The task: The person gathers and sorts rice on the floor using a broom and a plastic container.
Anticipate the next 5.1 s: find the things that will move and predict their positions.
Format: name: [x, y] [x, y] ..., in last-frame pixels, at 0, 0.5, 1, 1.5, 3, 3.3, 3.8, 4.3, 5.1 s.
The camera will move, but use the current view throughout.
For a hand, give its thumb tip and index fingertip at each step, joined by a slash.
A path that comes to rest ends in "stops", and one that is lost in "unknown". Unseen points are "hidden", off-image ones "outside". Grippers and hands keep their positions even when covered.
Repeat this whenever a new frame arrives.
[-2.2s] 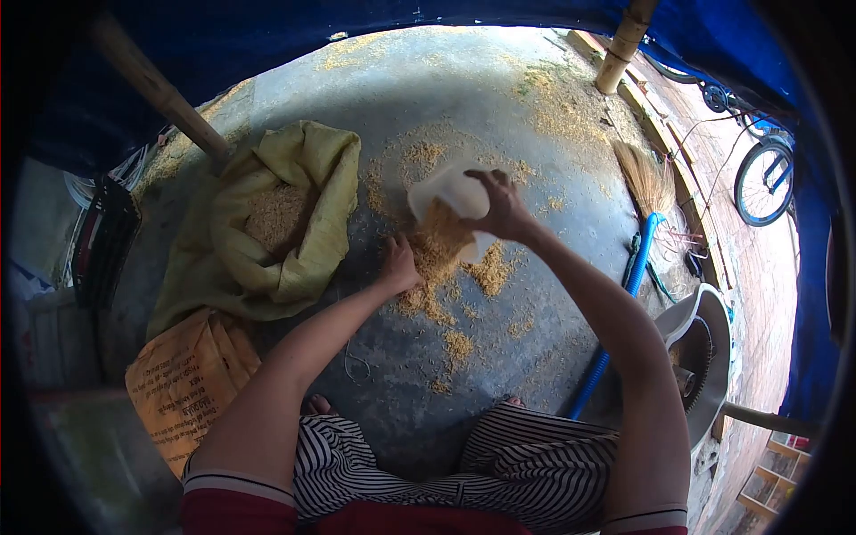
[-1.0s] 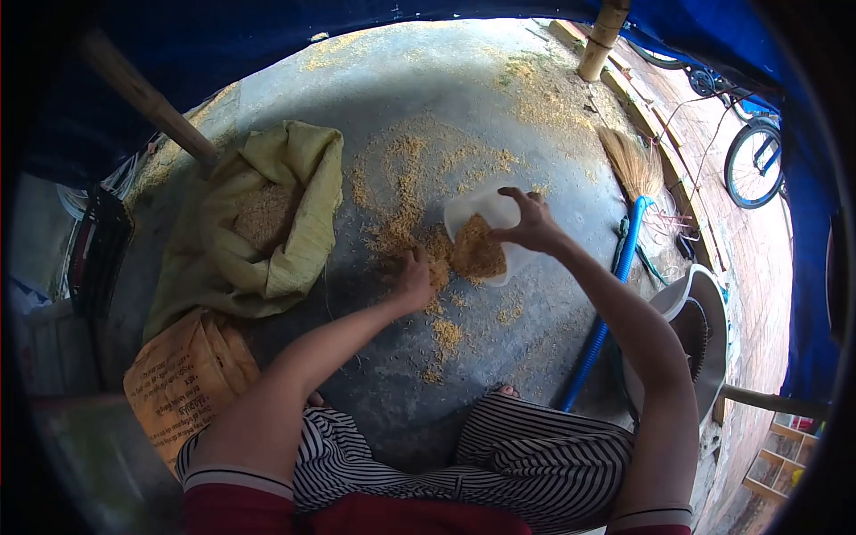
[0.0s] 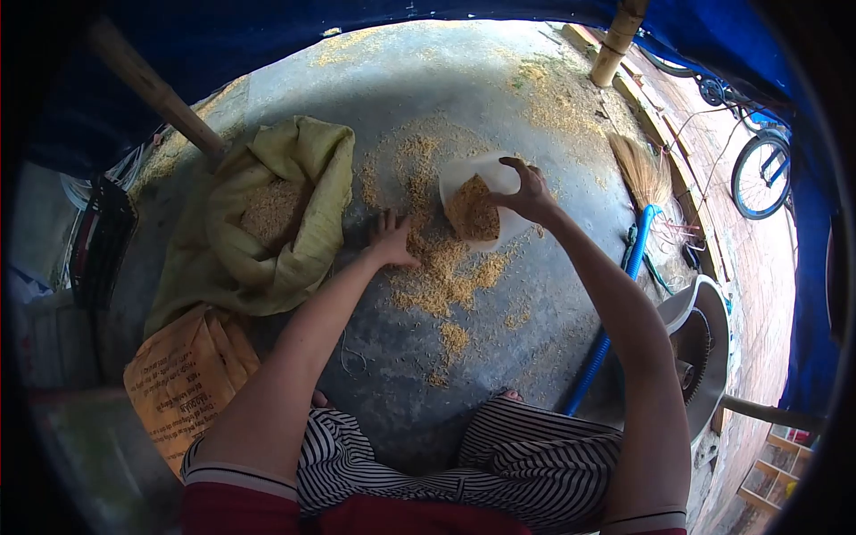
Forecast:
translucent white plastic container: [483, 201] [466, 245] [418, 168] [257, 168] [458, 115] [423, 128] [406, 216] [528, 201] [534, 204]
yellow-green woven sack of rice: [267, 217] [267, 217] [265, 224] [251, 236] [273, 212] [257, 217] [261, 220] stops
left hand: [413, 263]/[407, 216] [448, 276]/[426, 249] [310, 199]/[299, 184] [307, 281]/[330, 246] [348, 250]/[364, 222] [315, 236]/[315, 190] [319, 221]/[326, 184] [399, 277]/[381, 230] [447, 320]/[457, 314]
right hand: [489, 201]/[504, 160] [474, 246]/[491, 200] [452, 147]/[483, 135] [267, 189]/[274, 126] [461, 149]/[466, 102] [422, 153]/[403, 126] [431, 257]/[396, 238] [527, 242]/[532, 191] [527, 237]/[546, 188]

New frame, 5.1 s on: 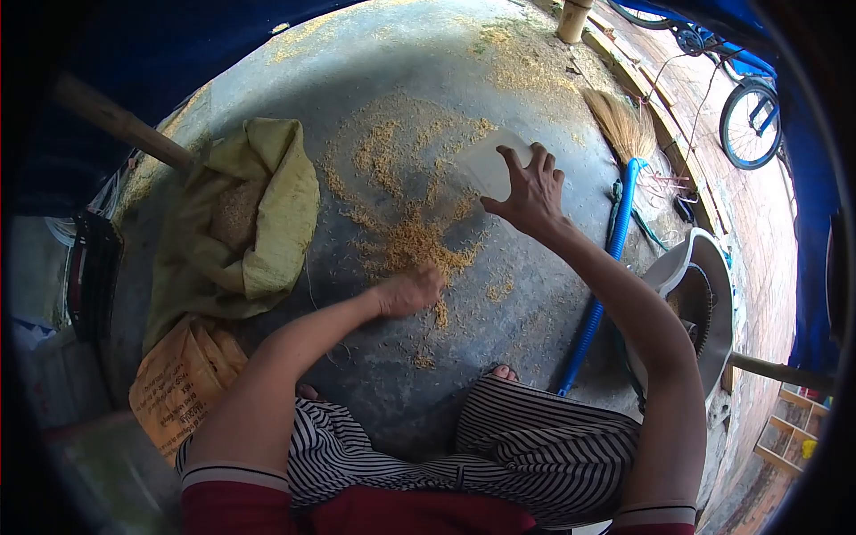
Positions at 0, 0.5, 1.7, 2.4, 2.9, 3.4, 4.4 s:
translucent white plastic container: [495, 167] [439, 214] [437, 219] [457, 210] [479, 180] [434, 180] [203, 203]
left hand: [426, 299]/[435, 291] [403, 263]/[395, 232] [414, 296]/[407, 241] [393, 213]/[389, 197] [445, 305]/[459, 269] [373, 278]/[384, 268] [261, 288]/[283, 248]
right hand: [491, 203]/[506, 148] [439, 259]/[442, 195] [442, 267]/[443, 203] [461, 215]/[479, 166] [485, 173]/[514, 140] [454, 173]/[476, 137] [217, 242]/[167, 211]

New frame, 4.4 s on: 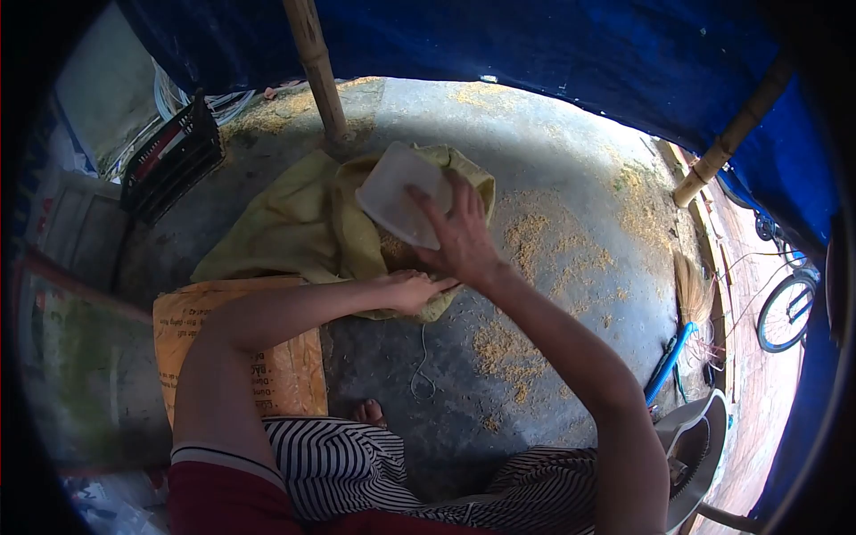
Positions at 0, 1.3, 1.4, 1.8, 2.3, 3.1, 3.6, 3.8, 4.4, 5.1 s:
translucent white plastic container: [405, 195] [531, 295] [518, 309] stops
straw broom with blue handle: [673, 354] [673, 354] [673, 354] [672, 364] [676, 354] [601, 222] [602, 117] [588, 108] [541, 112] [569, 103]
yellow-green woven sack of rice: [374, 230] [397, 224] [397, 225] [385, 229] stops
left hand: [417, 303]/[454, 281] [525, 276]/[529, 243] [534, 281]/[534, 248] [591, 298]/[594, 268] [586, 300]/[592, 277] [627, 266]/[611, 279] [615, 107]/[602, 115] [601, 106]/[583, 113] [520, 146]/[516, 154] [465, 96]/[469, 94]
right hand: [423, 244]/[412, 186] [580, 307]/[572, 305] [586, 316]/[585, 305] [622, 409]/[631, 400] [632, 394]/[647, 384] [601, 310]/[609, 280] [617, 202]/[617, 205] [602, 191]/[606, 192] [548, 164]/[554, 169] [572, 122]/[573, 131]

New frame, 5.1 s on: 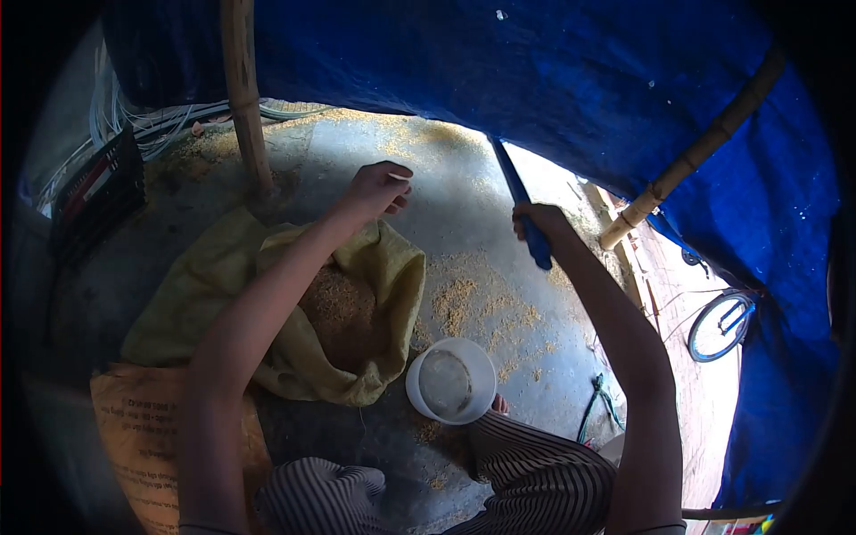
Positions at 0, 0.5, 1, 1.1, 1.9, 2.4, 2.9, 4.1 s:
straw broom with blue handle: [510, 174] [545, 141] [528, 147] [525, 148] [564, 149] [506, 151] [574, 167] [518, 151]
left hand: [407, 182]/[410, 177] [471, 161]/[469, 156] [480, 160]/[476, 155] [475, 164]/[471, 160] [471, 167]/[466, 161] [427, 188]/[425, 184] [452, 167]/[454, 162] [421, 189]/[425, 183]
right hand: [515, 207]/[516, 216] [543, 151]/[540, 157] [522, 152]/[515, 154] [517, 154]/[513, 159] [572, 161]/[568, 168] [506, 168]/[507, 177] [646, 202]/[641, 215] [573, 187]/[563, 186]

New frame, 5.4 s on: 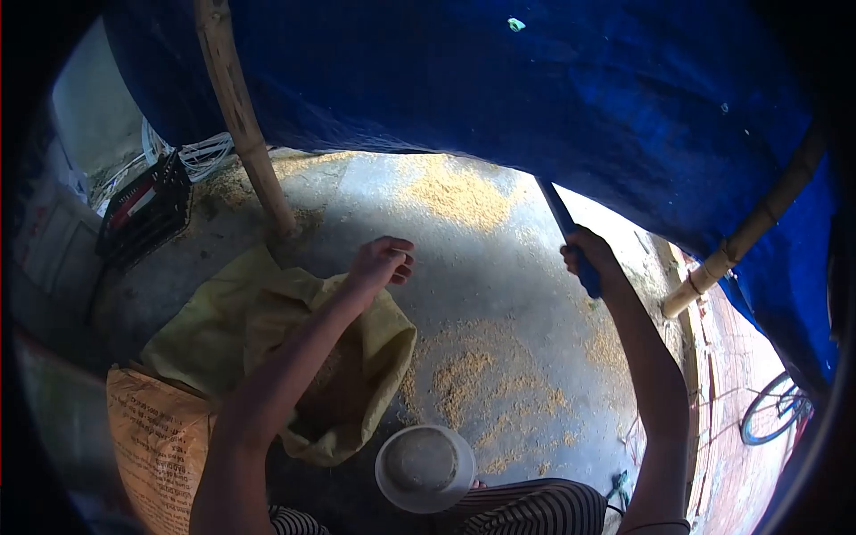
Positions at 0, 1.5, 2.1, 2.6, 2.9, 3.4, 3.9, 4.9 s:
straw broom with blue handle: [551, 198] [496, 175] [503, 195] [510, 178] [457, 196] [531, 211] [483, 216] [504, 224]
left hand: [400, 256]/[411, 248] [355, 271]/[365, 263] [346, 280]/[356, 274] [363, 273]/[374, 265] [346, 287]/[356, 280] [356, 273]/[366, 266] [366, 286]/[377, 277] [369, 290]/[379, 286]
right hand: [570, 235]/[568, 235] [505, 186]/[504, 192] [573, 241]/[565, 225] [533, 201]/[535, 210] [470, 231]/[472, 225] [623, 284]/[612, 261] [549, 267]/[539, 245] [517, 269]/[516, 252]

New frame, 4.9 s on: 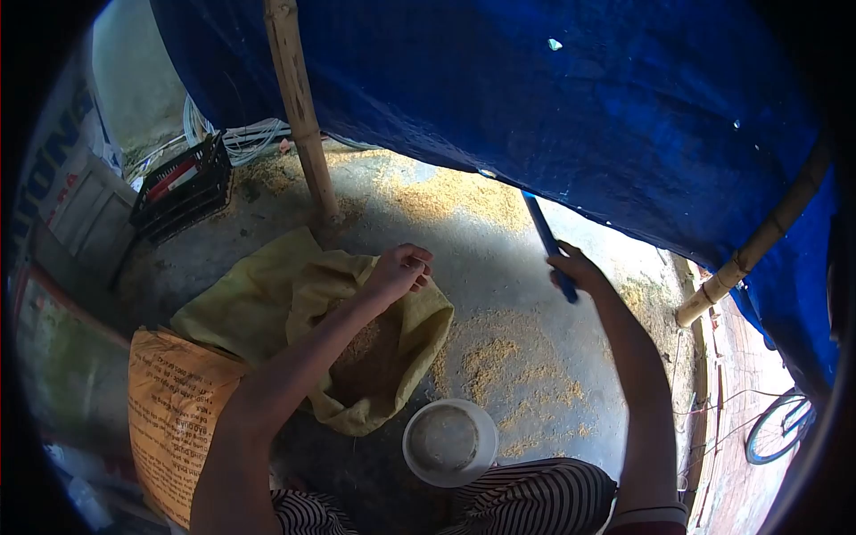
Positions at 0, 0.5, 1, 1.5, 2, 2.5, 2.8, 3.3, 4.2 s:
straw broom with blue handle: [538, 218] [611, 226] [574, 226] [625, 237] [597, 261] [548, 213] [542, 241] [545, 208] [494, 195]
left hand: [421, 262]/[429, 260] [453, 257]/[461, 252] [433, 265]/[440, 260] [471, 263]/[479, 261] [457, 264]/[464, 262] [443, 267]/[450, 263] [435, 263]/[442, 259] [453, 277]/[459, 274] [465, 278]/[471, 275]
right hand: [547, 258]/[547, 245] [687, 308]/[681, 284] [568, 273]/[572, 269] [675, 317]/[675, 311] [665, 359]/[664, 350] [555, 241]/[557, 246] [612, 341]/[608, 319] [566, 240]/[565, 245] [570, 270]/[564, 235]

